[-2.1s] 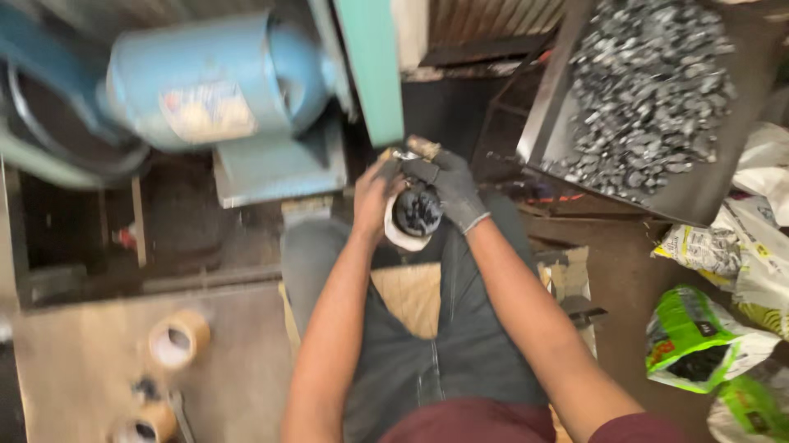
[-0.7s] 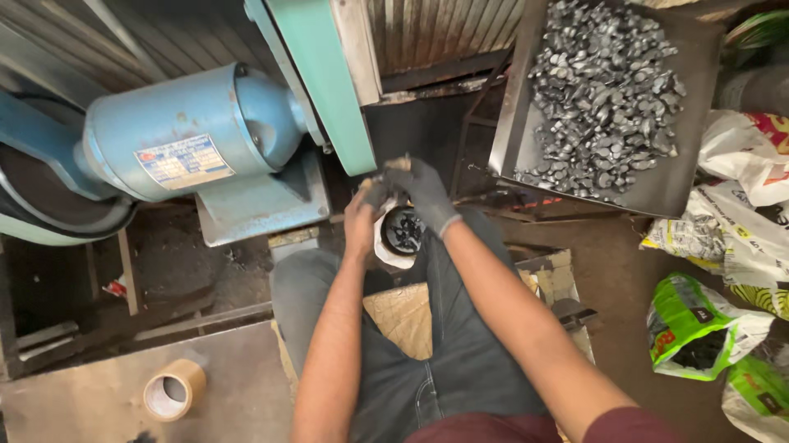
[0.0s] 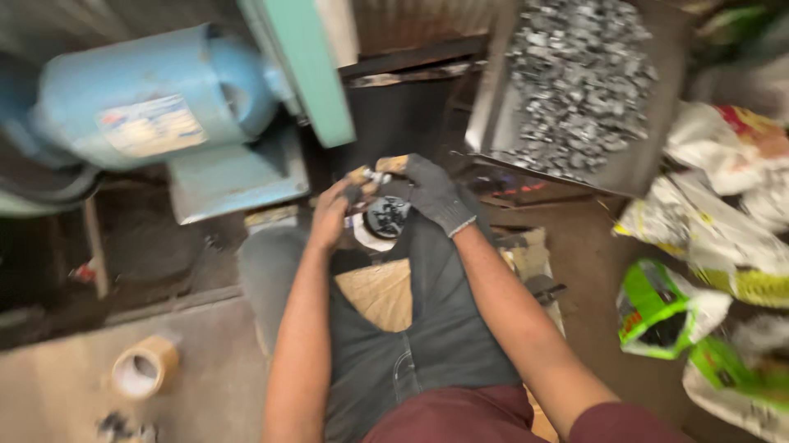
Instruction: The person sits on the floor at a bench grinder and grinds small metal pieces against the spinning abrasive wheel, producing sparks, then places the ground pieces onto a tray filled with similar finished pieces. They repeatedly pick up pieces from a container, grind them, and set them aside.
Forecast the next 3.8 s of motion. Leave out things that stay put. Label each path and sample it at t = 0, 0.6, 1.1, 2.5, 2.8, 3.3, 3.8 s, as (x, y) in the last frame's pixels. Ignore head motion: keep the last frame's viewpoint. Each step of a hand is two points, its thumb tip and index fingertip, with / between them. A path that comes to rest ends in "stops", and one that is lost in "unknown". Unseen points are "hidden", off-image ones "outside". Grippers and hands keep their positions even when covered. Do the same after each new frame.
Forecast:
small shiny metal piece: hidden hidden (385, 189) (372, 169) (356, 146) (363, 158) (369, 168)
left hand: (349, 199)/(363, 177) (401, 210)/(401, 188) (369, 191)/(371, 176) (363, 195)/(367, 171) (344, 165)/(354, 149) (358, 183)/(359, 155) (356, 188)/(358, 184)
right hand: (383, 190)/(384, 169) (512, 106)/(513, 92) (397, 201)/(398, 181) (378, 196)/(374, 193) (356, 156)/(358, 164) (364, 177)/(367, 171) (369, 183)/(370, 167)

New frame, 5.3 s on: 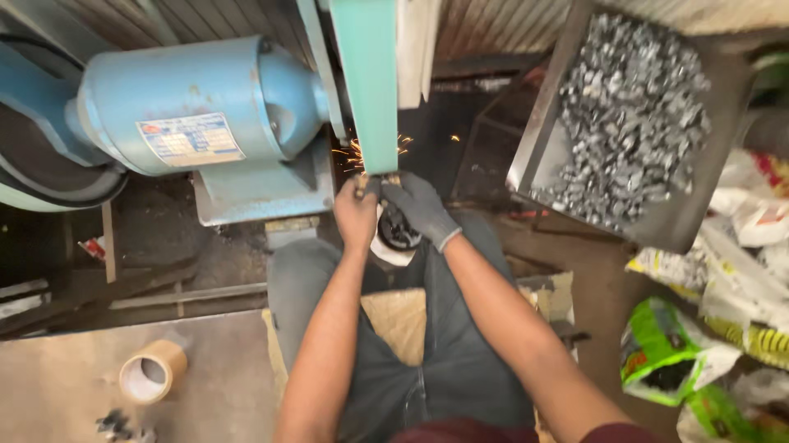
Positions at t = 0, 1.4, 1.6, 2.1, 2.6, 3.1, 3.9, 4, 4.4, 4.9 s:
small shiny metal piece: hidden hidden hidden (419, 220) (378, 184) (395, 191) (394, 190) (392, 196) (385, 178) (394, 189)
left hand: (369, 194)/(367, 182) (401, 231)/(399, 214) (416, 243)/(418, 217) (392, 234)/(399, 204) (368, 200)/(373, 185) (377, 208)/(375, 193) (382, 201)/(384, 185) (377, 205)/(376, 192) (368, 192)/(367, 182) (372, 192)/(373, 183)
right hand: (389, 188)/(387, 186) (541, 164)/(560, 162) (558, 154)/(564, 143) (417, 247)/(433, 207) (380, 200)/(383, 201) (396, 213)/(407, 184) (402, 201)/(398, 179) (395, 217)/(398, 200) (387, 192)/(388, 186) (395, 195)/(399, 175)

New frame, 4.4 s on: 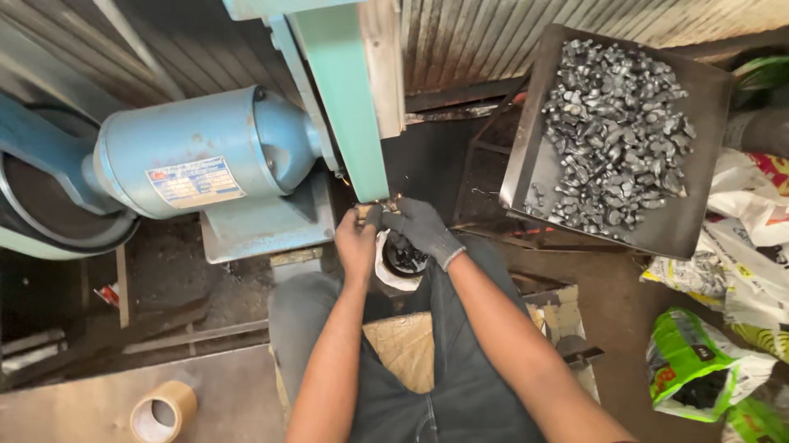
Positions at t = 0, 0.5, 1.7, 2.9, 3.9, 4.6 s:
small shiny metal piece: hidden hidden (534, 178) (379, 208) (385, 200) (376, 207)
left hand: (368, 220)/(367, 210) (372, 219)/(373, 210) (421, 250)/(422, 230) (370, 224)/(378, 208) (371, 220)/(384, 204) (366, 221)/(362, 207)
right hand: (386, 218)/(387, 213) (393, 220)/(396, 201) (523, 179)/(537, 159) (380, 211)/(381, 214) (400, 197)/(393, 192) (385, 212)/(384, 213)

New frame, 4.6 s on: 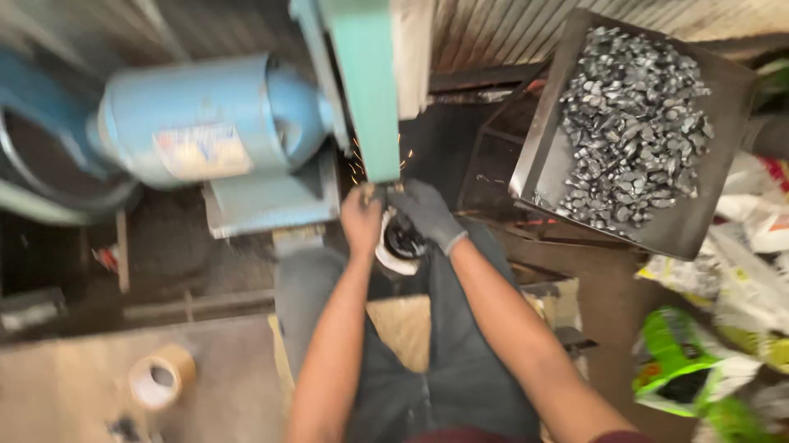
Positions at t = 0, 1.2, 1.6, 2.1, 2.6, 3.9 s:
small shiny metal piece: hidden hidden hidden hidden (415, 244) (390, 193)
left hand: (373, 200)/(369, 186) (411, 310)/(414, 314) (436, 331)/(437, 311) (418, 278)/(422, 250) (400, 272)/(400, 234) (382, 214)/(380, 197)
right hand: (392, 193)/(391, 194) (522, 204)/(531, 204) (556, 177)/(564, 174) (526, 175)/(534, 160) (416, 271)/(420, 235) (386, 221)/(395, 211)

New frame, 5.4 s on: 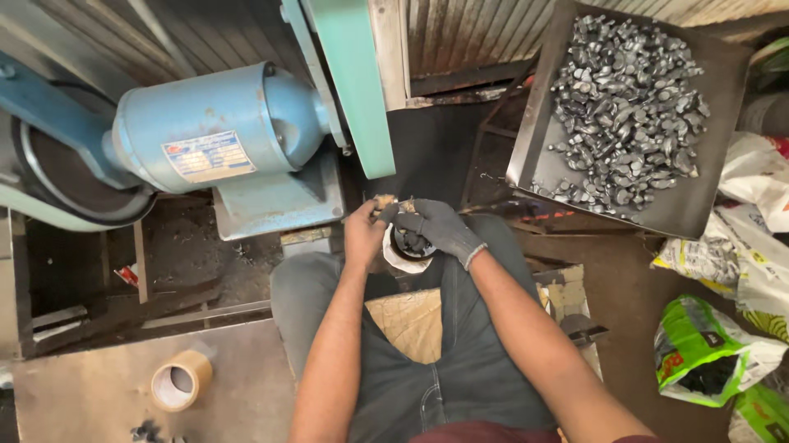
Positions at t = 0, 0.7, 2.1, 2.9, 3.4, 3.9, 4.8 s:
small shiny metal piece: (401, 204) (393, 185) hidden hidden hidden hidden hidden
small shiny metal piece: hidden hidden hidden (387, 204) (383, 188) (395, 184) (387, 181)
left hand: (388, 216)/(384, 210) (379, 203)/(375, 190) (426, 231)/(432, 210) (373, 208)/(374, 214) (379, 209)/(380, 196) (380, 202)/(386, 191) (370, 207)/(370, 190)
right hand: (399, 217)/(396, 215) (397, 195)/(399, 189) (537, 133)/(541, 120) (389, 214)/(392, 211) (385, 208)/(387, 200) (404, 189)/(400, 186) (391, 198)/(394, 191)

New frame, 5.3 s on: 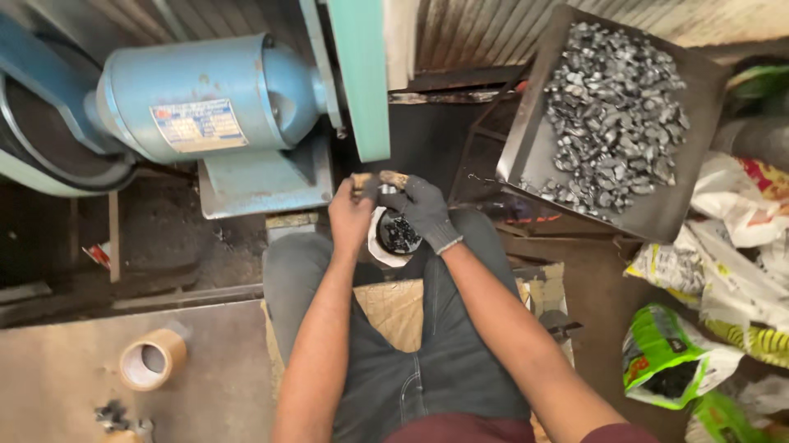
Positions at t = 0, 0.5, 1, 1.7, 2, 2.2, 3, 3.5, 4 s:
small shiny metal piece: (386, 188) (390, 169) hidden hidden hidden hidden hidden hidden hidden
small shiny metal piece: hidden hidden hidden (532, 154) (455, 188) (407, 209) (378, 175) (395, 193) (389, 166)
left hand: (364, 196)/(359, 180) (364, 186)/(383, 174) (381, 226)/(380, 207) (418, 234)/(421, 214) (397, 223)/(403, 197) (392, 218)/(390, 196) (367, 194)/(375, 179) (378, 202)/(382, 205) (369, 184)/(385, 173)
right hand: (387, 195)/(388, 175) (397, 151)/(394, 153) (524, 171)/(529, 160) (528, 157)/(541, 140) (409, 229)/(414, 206) (405, 226)/(418, 199) (380, 175)/(378, 177) (397, 198)/(392, 183) (401, 160)/(397, 159)

